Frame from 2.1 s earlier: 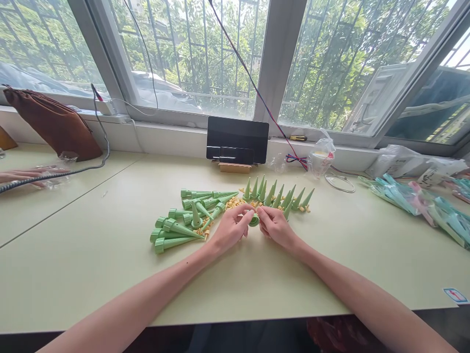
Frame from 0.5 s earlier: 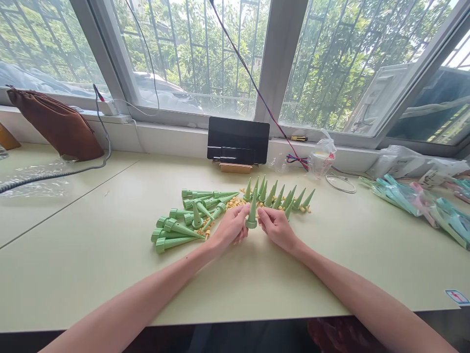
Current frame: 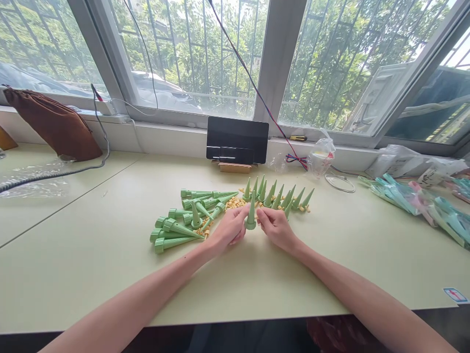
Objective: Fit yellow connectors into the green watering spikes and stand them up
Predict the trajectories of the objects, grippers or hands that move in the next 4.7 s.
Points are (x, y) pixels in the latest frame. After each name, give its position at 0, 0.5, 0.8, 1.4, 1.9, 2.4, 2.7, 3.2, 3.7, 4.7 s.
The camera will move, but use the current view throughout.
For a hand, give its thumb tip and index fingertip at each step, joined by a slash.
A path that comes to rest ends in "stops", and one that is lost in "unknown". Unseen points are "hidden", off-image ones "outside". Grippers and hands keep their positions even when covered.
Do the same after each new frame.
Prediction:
green watering spike: (251, 214) (251, 216) (254, 217) (260, 225) (262, 231) (260, 226) (261, 227) (258, 226) (256, 226) (258, 217)
left hand: (251, 203)/(250, 222) (253, 204)/(254, 220) (255, 207)/(255, 220) (258, 215)/(257, 222) (259, 219)/(258, 211) (258, 209)/(250, 221) (258, 208)/(253, 218) (262, 214)/(253, 223) (263, 219)/(254, 224) (259, 207)/(258, 225)

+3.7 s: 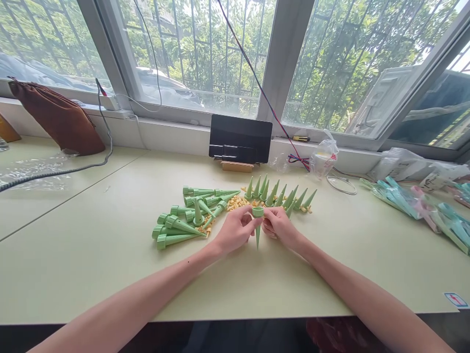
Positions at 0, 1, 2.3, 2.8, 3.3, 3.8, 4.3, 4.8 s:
green watering spike: (258, 225) (260, 216) (263, 209) (258, 209) (257, 217) (258, 212) stops
left hand: (265, 218)/(255, 223) (261, 206)/(260, 224) (259, 216)/(262, 215) (262, 213)/(256, 227) (260, 214)/(258, 225) (263, 216)/(261, 225) (263, 216)/(258, 227) (262, 212)/(256, 223)

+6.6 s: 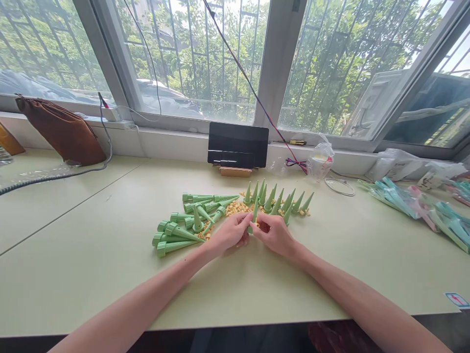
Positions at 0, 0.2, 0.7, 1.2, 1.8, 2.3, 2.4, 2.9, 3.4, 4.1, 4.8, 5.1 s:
green watering spike: (254, 216) (250, 213) (245, 211) (247, 213) (246, 217) (246, 217) (246, 217) (246, 217) (246, 217) hidden hidden hidden
left hand: (257, 214)/(252, 229) (256, 213)/(252, 222) (246, 216)/(244, 220) (251, 218)/(247, 222) (262, 230)/(261, 236) (266, 254)/(261, 264) (266, 254)/(261, 264) (265, 254)/(261, 264) (268, 253)/(260, 263) (251, 213)/(247, 226) stops
right hand: (253, 225)/(267, 231) (254, 223)/(265, 230) (259, 216)/(260, 221) (261, 213)/(262, 220) (262, 213)/(256, 209) (261, 218)/(251, 213) (261, 217)/(252, 213) (260, 221)/(253, 217) (263, 211)/(257, 210) (259, 215)/(253, 212) (257, 216)/(252, 217) (257, 215)/(258, 228)

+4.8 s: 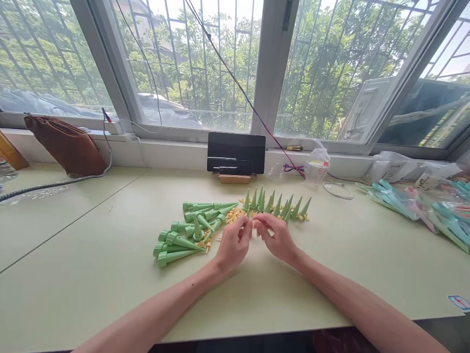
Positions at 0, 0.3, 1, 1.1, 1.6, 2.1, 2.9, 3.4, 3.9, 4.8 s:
left hand: (253, 222)/(249, 234) (253, 223)/(250, 235) (253, 223)/(250, 235) (253, 223)/(249, 236) (254, 226)/(242, 243) (253, 226)/(253, 228) (249, 230)/(256, 223) (248, 230)/(255, 222) (249, 225)/(251, 217) (249, 226)/(252, 217)
right hand: (257, 223)/(252, 224) (257, 222)/(258, 235) (258, 222)/(262, 236) (258, 221)/(262, 236) (257, 222)/(264, 237) (261, 217)/(260, 222) (260, 216)/(258, 217) (260, 217)/(258, 218) (261, 217)/(256, 219) (258, 219)/(255, 223)

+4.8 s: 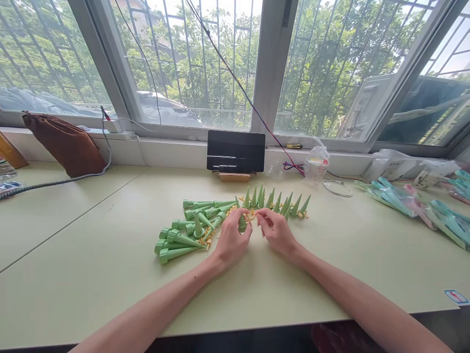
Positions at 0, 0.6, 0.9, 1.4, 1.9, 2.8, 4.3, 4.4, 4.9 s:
left hand: (248, 224)/(251, 215) (249, 225)/(252, 216) (250, 225)/(253, 217) (251, 224)/(254, 217) (254, 220)/(243, 199) (257, 219)/(251, 220) (258, 221)/(252, 223) (258, 222)/(253, 223) (259, 224)/(255, 226)
right hand: (258, 217)/(255, 221) (256, 218)/(253, 221) (255, 220)/(253, 220) (254, 219)/(252, 222) (255, 219)/(253, 222) (255, 220)/(253, 224) (255, 219)/(257, 228) (255, 218)/(258, 229) (256, 217)/(264, 233)

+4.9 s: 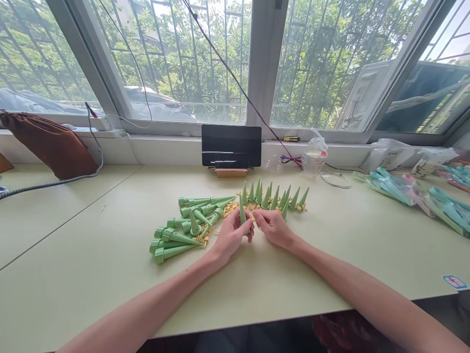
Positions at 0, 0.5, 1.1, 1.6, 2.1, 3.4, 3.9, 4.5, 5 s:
right hand: (254, 213)/(262, 228) (254, 211)/(263, 231) (252, 217)/(255, 235) (253, 220)/(261, 240) (254, 223)/(254, 245) (253, 220)/(254, 237) (255, 220)/(259, 233) (250, 224)/(255, 232) (252, 224)/(252, 227)

